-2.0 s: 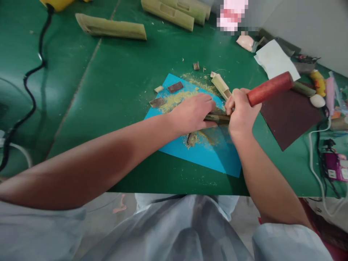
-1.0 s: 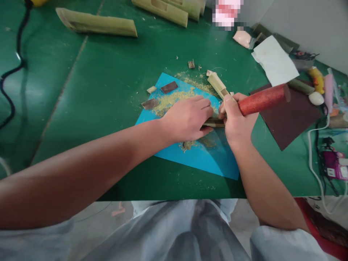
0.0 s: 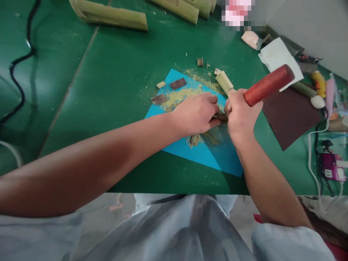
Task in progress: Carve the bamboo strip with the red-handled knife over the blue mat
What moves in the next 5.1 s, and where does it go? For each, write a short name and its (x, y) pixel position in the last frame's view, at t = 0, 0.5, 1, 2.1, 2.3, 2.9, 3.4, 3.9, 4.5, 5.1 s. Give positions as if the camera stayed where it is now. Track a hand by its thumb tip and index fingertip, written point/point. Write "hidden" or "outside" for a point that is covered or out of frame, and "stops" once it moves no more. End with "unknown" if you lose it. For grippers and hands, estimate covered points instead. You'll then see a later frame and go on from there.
red-handled carving knife: (261, 90) (266, 97) (266, 97) (266, 97) (267, 97) (260, 94) (265, 93) (263, 93) (265, 92) (260, 94)
right hand: (229, 84)/(235, 106) (236, 85)/(237, 107) (234, 85)/(234, 106) (236, 86)/(236, 107) (235, 85)/(236, 106) (227, 85)/(233, 105) (234, 85)/(235, 106) (231, 82)/(234, 104) (236, 80)/(236, 105) (227, 83)/(235, 104)

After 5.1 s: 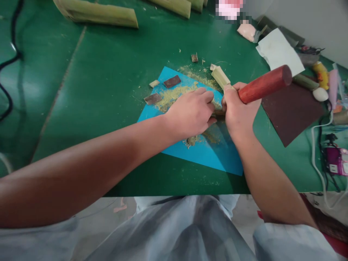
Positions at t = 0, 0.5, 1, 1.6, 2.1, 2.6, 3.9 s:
red-handled carving knife: (258, 88) (272, 94) (268, 93) (263, 91) (264, 91) (265, 91) (274, 97)
left hand: (213, 118)/(208, 117) (212, 120)/(207, 113) (212, 119)/(209, 115) (211, 119)/(208, 116) (212, 115)/(207, 115) (211, 116)/(208, 115) (207, 113)/(211, 107)
right hand: (222, 78)/(232, 100) (240, 78)/(238, 104) (235, 81)/(232, 102) (228, 80)/(230, 102) unknown

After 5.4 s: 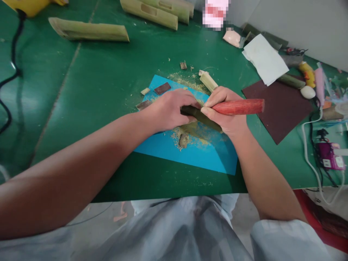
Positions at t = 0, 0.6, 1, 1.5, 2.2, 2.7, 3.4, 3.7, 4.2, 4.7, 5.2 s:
red-handled carving knife: (233, 107) (235, 110) (235, 109) (236, 107) (235, 107) (236, 107) (234, 112) (234, 113) (236, 114) (241, 113) (242, 116)
right hand: (200, 110)/(208, 109) (207, 105)/(210, 113) (206, 106)/(208, 111) (206, 106)/(207, 109) (205, 106)/(206, 110) (204, 106)/(208, 111) (203, 104)/(208, 114) (204, 104)/(208, 114) (206, 103)/(211, 114) (206, 103)/(212, 114) (211, 103)/(217, 117)

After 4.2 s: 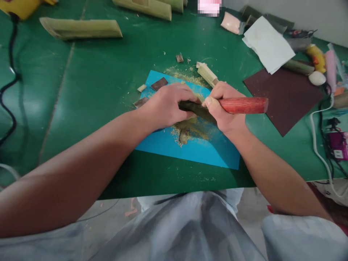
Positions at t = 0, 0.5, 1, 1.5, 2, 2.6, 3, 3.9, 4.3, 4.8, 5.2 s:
red-handled carving knife: (237, 105) (242, 104) (243, 107) (246, 109) (252, 110) (252, 108) (259, 103) (253, 102) (255, 100) (253, 97) (247, 94)
left hand: (197, 113)/(200, 108) (197, 113)/(200, 109) (198, 113)/(200, 107) (196, 113)/(201, 107) (196, 113)/(200, 106) (194, 112)/(199, 108) (193, 110)/(198, 106) (191, 110)/(198, 105) (194, 114)/(198, 108) (203, 120)/(199, 114) (203, 119)/(200, 114)
right hand: (204, 96)/(210, 108) (204, 96)/(211, 107) (209, 95)/(217, 110) (216, 98)/(221, 112) (217, 98)/(216, 109) (224, 95)/(222, 111) (229, 87)/(223, 106) (222, 87)/(220, 106) (225, 86)/(224, 104) (222, 84)/(222, 102) (214, 83)/(225, 101)

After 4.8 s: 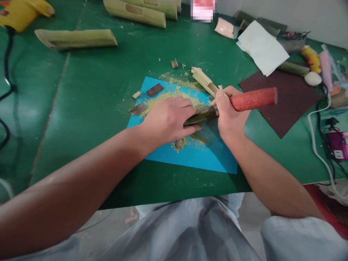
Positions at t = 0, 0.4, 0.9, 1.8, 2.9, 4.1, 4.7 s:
red-handled carving knife: (247, 101) (241, 98) (237, 86) (249, 83) (246, 85) (242, 89) (241, 88)
right hand: (215, 89)/(217, 106) (207, 89)/(220, 105) (204, 81)/(210, 96) (219, 73)/(222, 98) (214, 76)/(219, 99) (212, 76)/(213, 97) (212, 79)/(218, 100)

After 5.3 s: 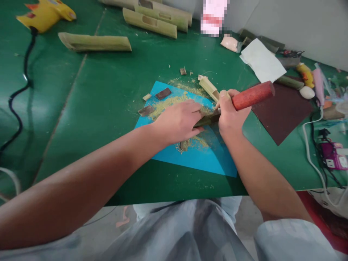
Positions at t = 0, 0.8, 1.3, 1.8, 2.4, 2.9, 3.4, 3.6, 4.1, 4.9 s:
red-handled carving knife: (247, 98) (261, 97) (242, 84) (204, 33) (174, 94) (177, 106) (179, 116) (180, 120) (176, 126) (179, 131)
dark green bamboo strip: (205, 120) (209, 126) (209, 126) (203, 124) (200, 129) (200, 133) (204, 126) (207, 128) (205, 131) (204, 135)
left hand: (202, 127)/(198, 120) (216, 119)/(221, 95) (232, 104)/(228, 100) (243, 36)/(216, 48) (194, 99)/(194, 89) unknown
right hand: (221, 86)/(224, 107) (235, 90)/(232, 85) (218, 99)/(228, 59) (214, 127)/(214, 126) (210, 136)/(210, 130) (206, 138)/(207, 130) (211, 130)/(208, 126) (212, 132)/(208, 125) (204, 136)/(207, 133) (203, 136)/(207, 133)

